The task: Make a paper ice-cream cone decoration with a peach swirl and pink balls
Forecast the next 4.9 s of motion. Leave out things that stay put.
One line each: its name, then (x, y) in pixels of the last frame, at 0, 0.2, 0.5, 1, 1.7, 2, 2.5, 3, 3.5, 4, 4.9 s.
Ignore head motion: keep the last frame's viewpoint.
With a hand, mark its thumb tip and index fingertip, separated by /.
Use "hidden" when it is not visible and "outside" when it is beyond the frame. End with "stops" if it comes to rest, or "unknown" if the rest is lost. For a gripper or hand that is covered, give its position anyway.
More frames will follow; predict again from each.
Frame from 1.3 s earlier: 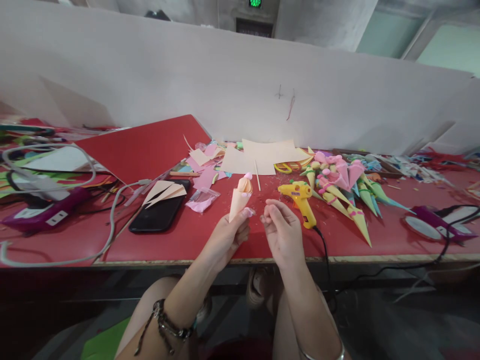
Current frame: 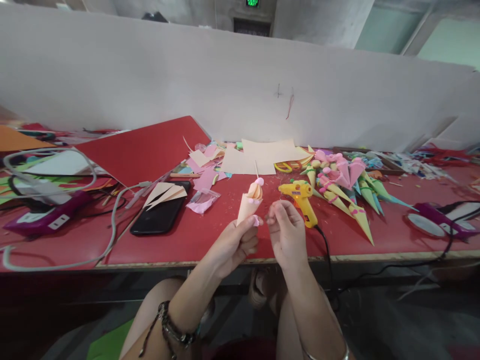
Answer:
peach paper ice-cream cone with swirl and pink balls: (249, 204) (253, 205) (254, 206) (256, 209) (258, 213) (258, 213) (259, 213) (259, 213) (256, 210) (231, 199) (233, 199)
small lump of pink clay: (257, 220) (260, 222) (261, 223) (264, 229) (269, 237) (269, 238) (269, 238) (269, 238) (265, 230) (248, 209) (246, 211)
left hand: (258, 215)/(257, 228) (259, 216)/(260, 228) (261, 217)/(263, 229) (263, 222)/(262, 236) (271, 231)/(272, 246) (271, 231)/(272, 246) (271, 231)/(272, 246) (272, 230)/(271, 246) (265, 223)/(265, 238) (248, 205)/(242, 221) (248, 206)/(244, 221)
right hand: (275, 205)/(273, 207) (274, 204)/(274, 200) (274, 205)/(271, 201) (269, 208)/(265, 204) (271, 208)/(272, 196) (270, 209)/(268, 192) (268, 209)/(267, 195) (269, 210)/(268, 196) (273, 211)/(266, 193) (255, 215)/(248, 206) (270, 207)/(267, 208)

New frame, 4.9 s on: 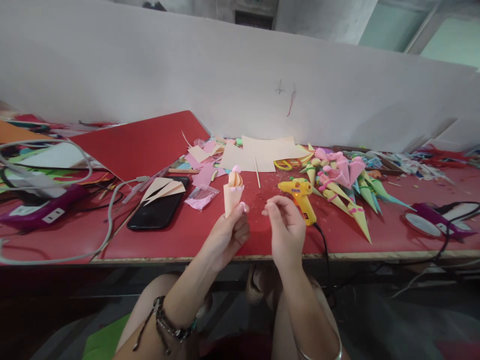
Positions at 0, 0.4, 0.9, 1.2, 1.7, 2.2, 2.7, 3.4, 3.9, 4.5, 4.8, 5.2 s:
peach paper ice-cream cone with swirl and pink balls: (233, 195) (246, 200) (256, 205) (254, 204) (251, 204) (267, 229) (285, 217) (251, 213) (247, 212) (224, 201) stops
small lump of pink clay: (245, 208) (254, 219) (257, 226) (256, 224) (254, 228) (263, 263) (268, 280) hidden hidden hidden hidden hidden
left hand: (247, 203)/(243, 218) (255, 215)/(254, 230) (261, 220)/(254, 239) (260, 221)/(253, 237) (258, 223)/(251, 242) (268, 263)/(278, 262) (274, 288)/(268, 289) (241, 203)/(248, 198) (256, 223)/(256, 225) (237, 202)/(243, 211) (235, 203)/(241, 217) (237, 204)/(244, 218)
right hand: (270, 204)/(266, 205) (279, 201)/(275, 205) (278, 201)/(280, 202) (277, 200)/(275, 203) (267, 206)/(266, 195) (273, 241)/(251, 212) (295, 221)/(280, 214) (256, 217)/(251, 217) (249, 219)/(246, 211) (253, 213)/(251, 207) (258, 208)/(257, 212) (259, 207)/(256, 201)

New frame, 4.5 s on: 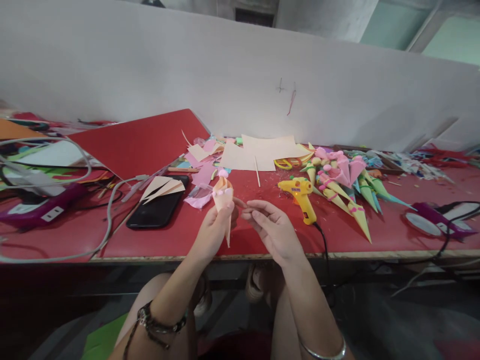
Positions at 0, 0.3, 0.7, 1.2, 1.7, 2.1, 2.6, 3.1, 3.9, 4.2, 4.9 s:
peach paper ice-cream cone with swirl and pink balls: (223, 200) (225, 201) (226, 200) (230, 204) (235, 205) (243, 211) (248, 213) (247, 213) (249, 214) stops
left hand: (236, 201)/(243, 210) (234, 202)/(241, 216) (236, 203)/(243, 217) (240, 206)/(246, 220) (244, 209)/(247, 224) (254, 213)/(256, 230) (260, 219)/(254, 238) (260, 220)/(252, 239) (263, 221)/(252, 240) (262, 223)/(251, 241) (262, 226)/(252, 240)
right hand: (253, 212)/(251, 206) (258, 207)/(256, 211) (259, 206)/(256, 200) (260, 206)/(260, 210) (262, 205)/(261, 199) (267, 205)/(267, 203) (260, 209)/(257, 205) (258, 208)/(254, 203) (264, 207)/(262, 209) (262, 208)/(263, 205) (259, 209)/(261, 200)

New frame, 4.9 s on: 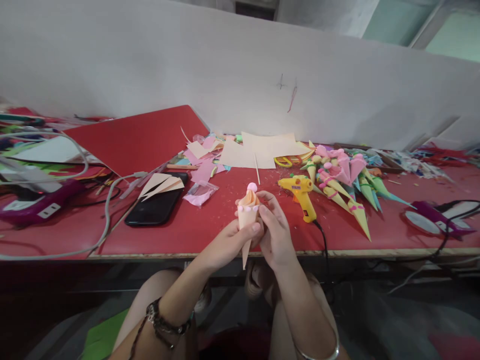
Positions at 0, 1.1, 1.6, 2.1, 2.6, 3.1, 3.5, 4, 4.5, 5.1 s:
peach paper ice-cream cone with swirl and pink balls: (247, 214) (233, 200) (226, 196) (233, 197) (230, 196) (234, 202) (238, 205) stops
small lump of pink clay: hidden hidden hidden hidden (248, 210) (245, 230) (244, 236) stops
left hand: (262, 224)/(252, 238) (248, 210)/(250, 213) (242, 204)/(252, 196) (247, 206)/(254, 198) (250, 206)/(254, 203) (250, 214)/(247, 234) (253, 220)/(244, 241) (250, 222)/(244, 242) stops
right hand: (259, 207)/(260, 197) (257, 203)/(257, 197) (245, 210)/(240, 206) (252, 210)/(242, 207) (273, 198)/(271, 193) (272, 198)/(270, 204) (267, 199)/(264, 199) (273, 197)/(266, 201) (274, 196)/(268, 196) (269, 199)/(269, 203)

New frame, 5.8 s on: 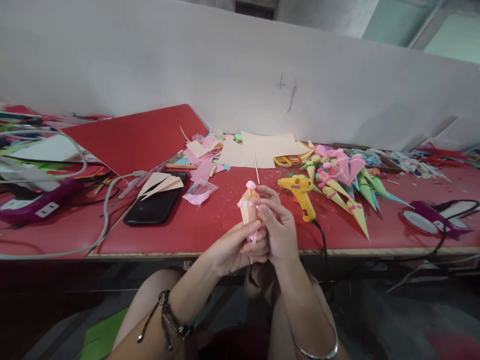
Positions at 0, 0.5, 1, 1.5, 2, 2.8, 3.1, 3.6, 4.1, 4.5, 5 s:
peach paper ice-cream cone with swirl and pink balls: (249, 209) (251, 210) (251, 212) (251, 213) (252, 213) (222, 194) (219, 195) (225, 195) (236, 204) stops
small lump of pink clay: (253, 237) (255, 240) (255, 244) (258, 246) (258, 246) (242, 209) (241, 207) (242, 220) (242, 238) stops
left hand: (263, 221)/(256, 241) (265, 226)/(257, 245) (267, 229)/(257, 247) (269, 232)/(258, 249) (269, 231)/(258, 249) (245, 197)/(247, 207) (244, 198)/(240, 204) (249, 201)/(245, 207) (250, 225)/(246, 240) (251, 223)/(248, 239) (252, 224)/(250, 238)
right hand: (260, 204)/(252, 203) (260, 205)/(255, 201) (259, 207)/(262, 188) (257, 209)/(259, 192) (263, 209)/(260, 191) (253, 207)/(252, 196) (245, 209)/(240, 204) (253, 206)/(250, 207) (268, 198)/(264, 193) (268, 199)/(265, 200) (267, 198)/(263, 193)

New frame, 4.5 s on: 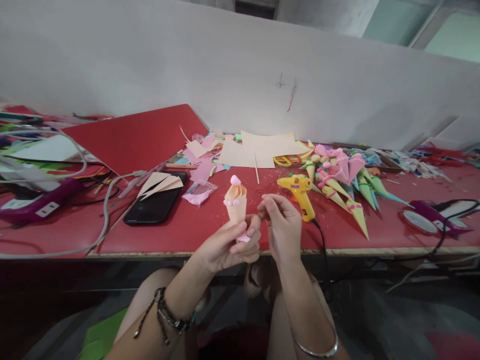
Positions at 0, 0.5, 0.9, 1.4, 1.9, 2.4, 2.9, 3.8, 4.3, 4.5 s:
peach paper ice-cream cone with swirl and pink balls: (236, 204) (237, 204) (238, 204) (238, 204) (241, 205) (244, 206) (247, 208) stops
small lump of pink clay: (243, 237) (245, 237) (246, 235) (246, 235) (249, 237) (252, 238) (253, 241) (253, 245) stops
left hand: (250, 223)/(247, 239) (251, 223)/(249, 238) (251, 222)/(248, 238) (254, 222)/(249, 235) (255, 224)/(250, 239) (257, 225)/(252, 240) (260, 227)/(254, 242) (260, 231)/(253, 246) stops
right hand: (267, 199)/(264, 199) (266, 198)/(262, 193) (269, 197)/(265, 200) (267, 198)/(265, 201) (270, 197)/(267, 200) (267, 203)/(264, 200) (257, 206)/(255, 207) (255, 207)/(252, 191) (254, 208)/(251, 196) (255, 208)/(250, 198)

